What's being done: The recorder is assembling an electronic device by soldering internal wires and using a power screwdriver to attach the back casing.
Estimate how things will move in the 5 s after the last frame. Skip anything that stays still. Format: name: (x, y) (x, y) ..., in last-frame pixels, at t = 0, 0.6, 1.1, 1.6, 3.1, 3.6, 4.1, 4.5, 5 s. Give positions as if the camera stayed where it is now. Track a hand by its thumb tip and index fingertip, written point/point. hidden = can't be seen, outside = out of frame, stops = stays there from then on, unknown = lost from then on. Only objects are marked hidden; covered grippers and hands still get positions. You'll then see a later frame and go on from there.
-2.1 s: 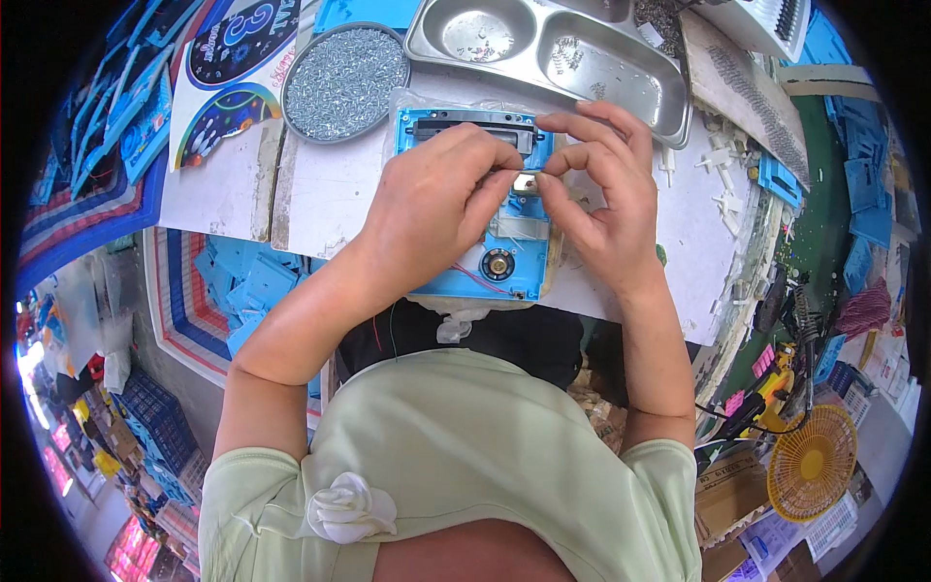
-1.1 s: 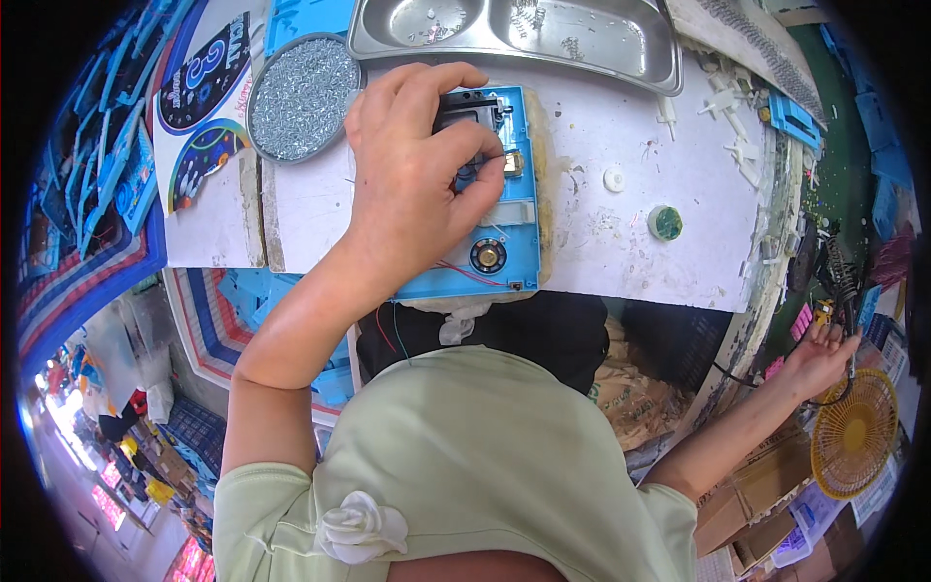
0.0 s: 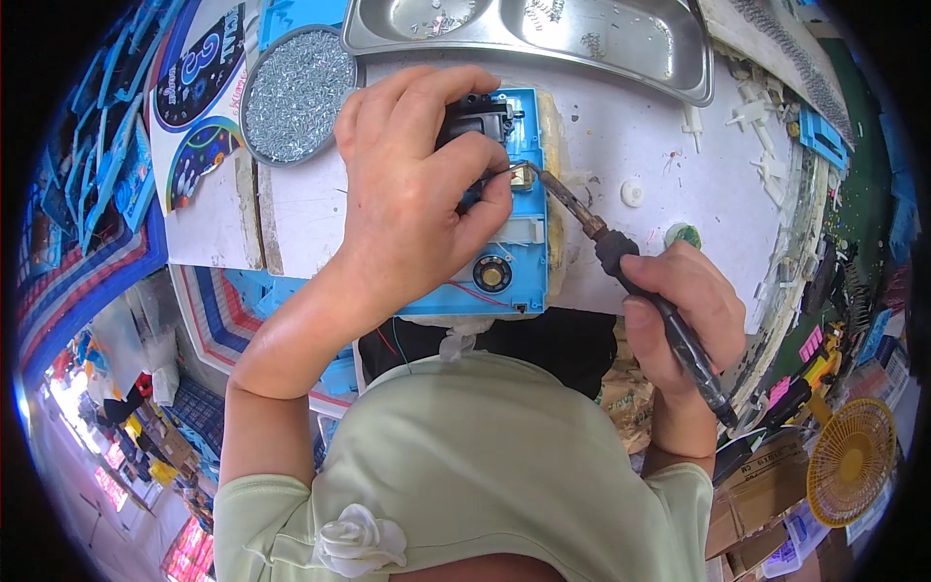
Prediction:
black soldering iron: (634, 274) (623, 277) (629, 276) (644, 282) (628, 305) (626, 302) (620, 301) (619, 298) (630, 296)
left hand: (482, 182)/(485, 165) (484, 181)/(486, 165) (485, 181)/(486, 165) (483, 180)/(487, 166) (491, 199)/(495, 188) unknown
right hand: (615, 295)/(631, 260) (617, 295)/(634, 259) (622, 290)/(639, 256) (629, 295)/(650, 260) (613, 319)/(633, 286) (612, 316)/(630, 282) (609, 315)/(625, 281) (611, 310)/(626, 278) (620, 314)/(639, 277)

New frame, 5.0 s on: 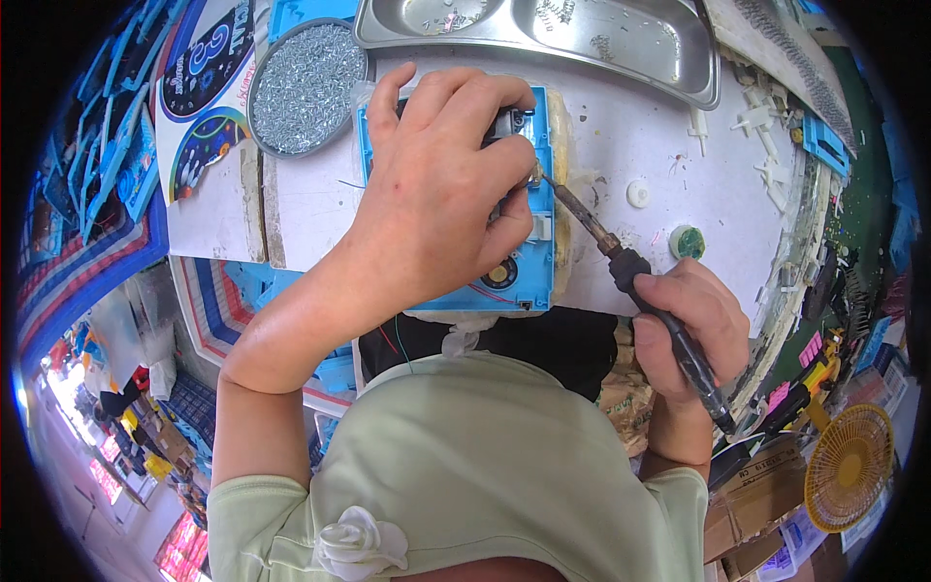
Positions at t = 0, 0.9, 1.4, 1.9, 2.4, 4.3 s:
black soldering iron: (643, 287) (646, 286) (639, 286) (640, 284) (661, 281) (678, 264)
left hand: (502, 190)/(500, 180) (500, 189)/(521, 173) (500, 191)/(521, 173) (501, 190)/(518, 172) (501, 189)/(519, 173) (442, 226)/(476, 200)
right hand: (625, 312)/(646, 275) (631, 312)/(649, 274) (620, 311)/(638, 274) (625, 304)/(637, 273) (646, 306)/(665, 269) (668, 289)/(689, 249)

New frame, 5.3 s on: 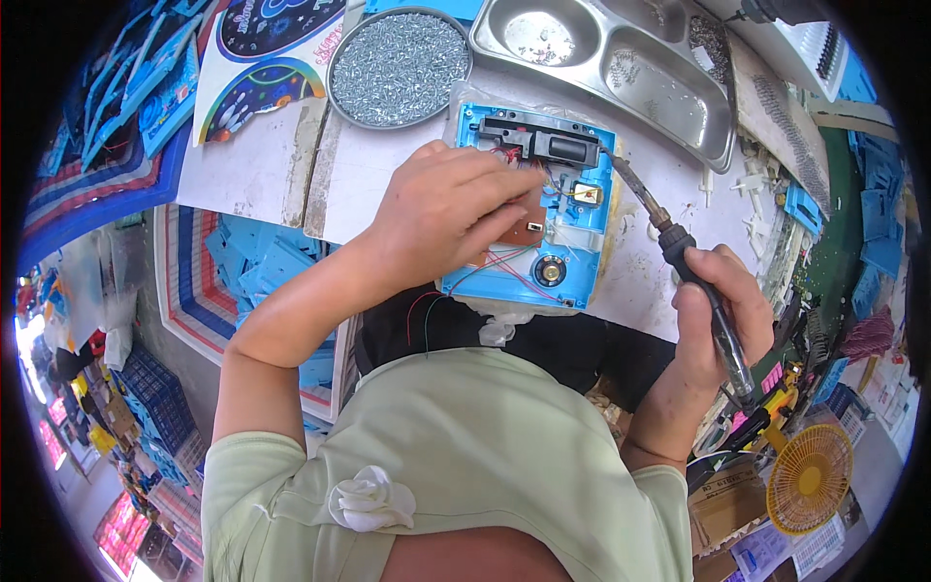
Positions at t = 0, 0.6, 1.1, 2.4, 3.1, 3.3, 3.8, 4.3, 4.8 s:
black soldering iron: (688, 265) (607, 124) (601, 122) (647, 267) (628, 265) (632, 269) (630, 258) (628, 254) (634, 260)
left hand: (507, 210)/(533, 178) (538, 160)/(549, 147) (540, 163)/(525, 121) (522, 170)/(514, 162) (525, 168)/(514, 164) stops
right hand: (670, 282)/(692, 250) (568, 166)/(598, 91) (556, 148)/(583, 72) (626, 282)/(661, 259) (604, 272)/(624, 260) (609, 281)/(628, 267) (614, 266)/(634, 244) (611, 263)/(630, 242) (618, 270)/(638, 248)

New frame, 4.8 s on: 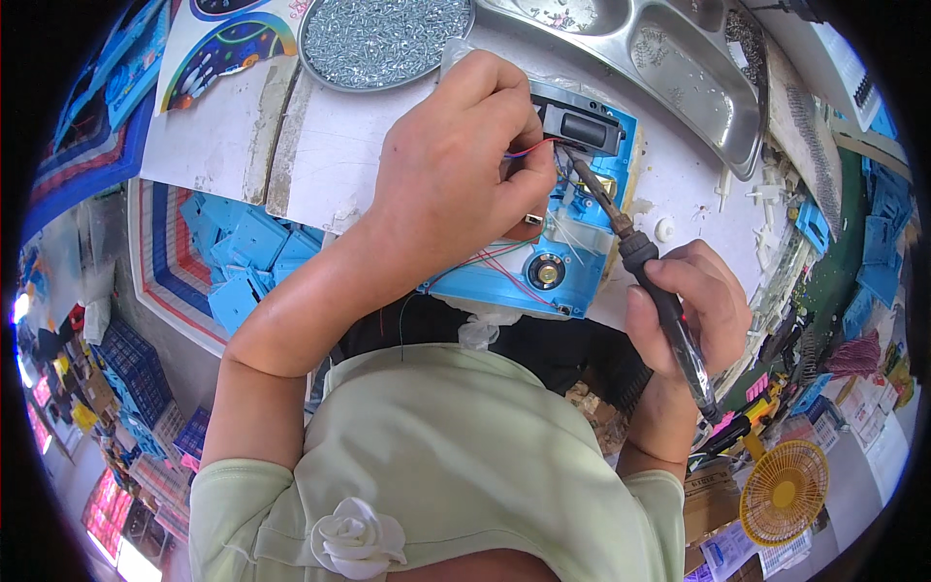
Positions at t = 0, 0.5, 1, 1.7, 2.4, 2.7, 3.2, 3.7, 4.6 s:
black soldering iron: (647, 272) (681, 300) (748, 303) (716, 275) (680, 338) (674, 330) (683, 334) (676, 335) (701, 348)
left hand: (533, 147)/(519, 140) (533, 145)/(518, 139) (549, 244)/(575, 228) (551, 230)/(556, 216) (521, 248)/(540, 238) (522, 247)/(537, 239) unknown
right hand: (627, 279)/(656, 260) (649, 298)/(683, 284) (705, 311)/(750, 292) (639, 278)/(691, 244) (648, 347)/(653, 323) (644, 342)/(648, 316) (658, 346)/(666, 313) (645, 335)/(650, 306) (672, 348)/(683, 317)

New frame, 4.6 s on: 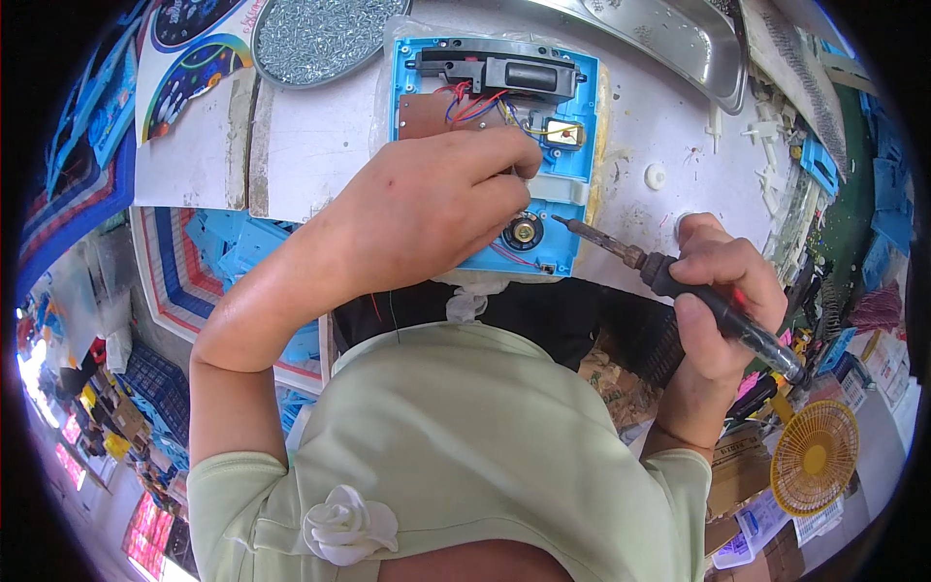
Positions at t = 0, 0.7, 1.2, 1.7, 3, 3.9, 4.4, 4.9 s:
black soldering iron: (684, 288) (660, 278) (660, 280) (787, 354) (839, 326) stops
left hand: (498, 214)/(513, 199) (498, 220)/(509, 209) (495, 226)/(503, 220) (492, 211)/(498, 205) (450, 188)/(475, 171) (489, 215)/(524, 178) (520, 167)/(546, 131) (520, 132)/(530, 112)
right hand: (673, 303)/(681, 266) (642, 295)/(652, 260) (631, 283)/(642, 255) (778, 358)/(787, 337) (522, 245)/(549, 239) (571, 143)/(601, 149) (587, 139)/(606, 146) (569, 150)/(597, 158)

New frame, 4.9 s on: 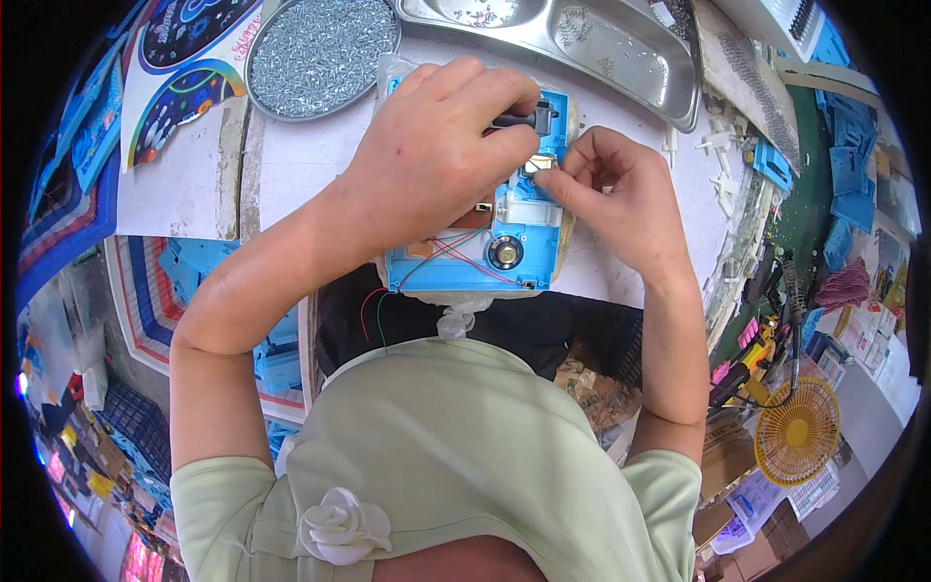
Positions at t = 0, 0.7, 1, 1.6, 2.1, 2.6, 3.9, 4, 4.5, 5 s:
blue plastic back cover: hidden hidden hidden (844, 197) (732, 121) (379, 47) (508, 177) (507, 174) (486, 176) (484, 178)
left hand: (501, 163)/(512, 145) (491, 156)/(496, 145) (460, 176)/(471, 162) (505, 142)/(517, 129) (602, 162)/(608, 100) (279, 44)/(313, 27) (452, 208)/(448, 95) (452, 204)/(454, 99) (418, 217)/(397, 131) (412, 227)/(393, 150)
right hand: (543, 177)/(568, 182) (819, 112)/(816, 119) (797, 52)/(789, 48) (855, 215)/(858, 228) (822, 199)/(830, 164) (564, 173)/(567, 165) (571, 268)/(605, 211) (562, 264)/(590, 207) (549, 251)/(562, 185) (547, 257)/(560, 190)

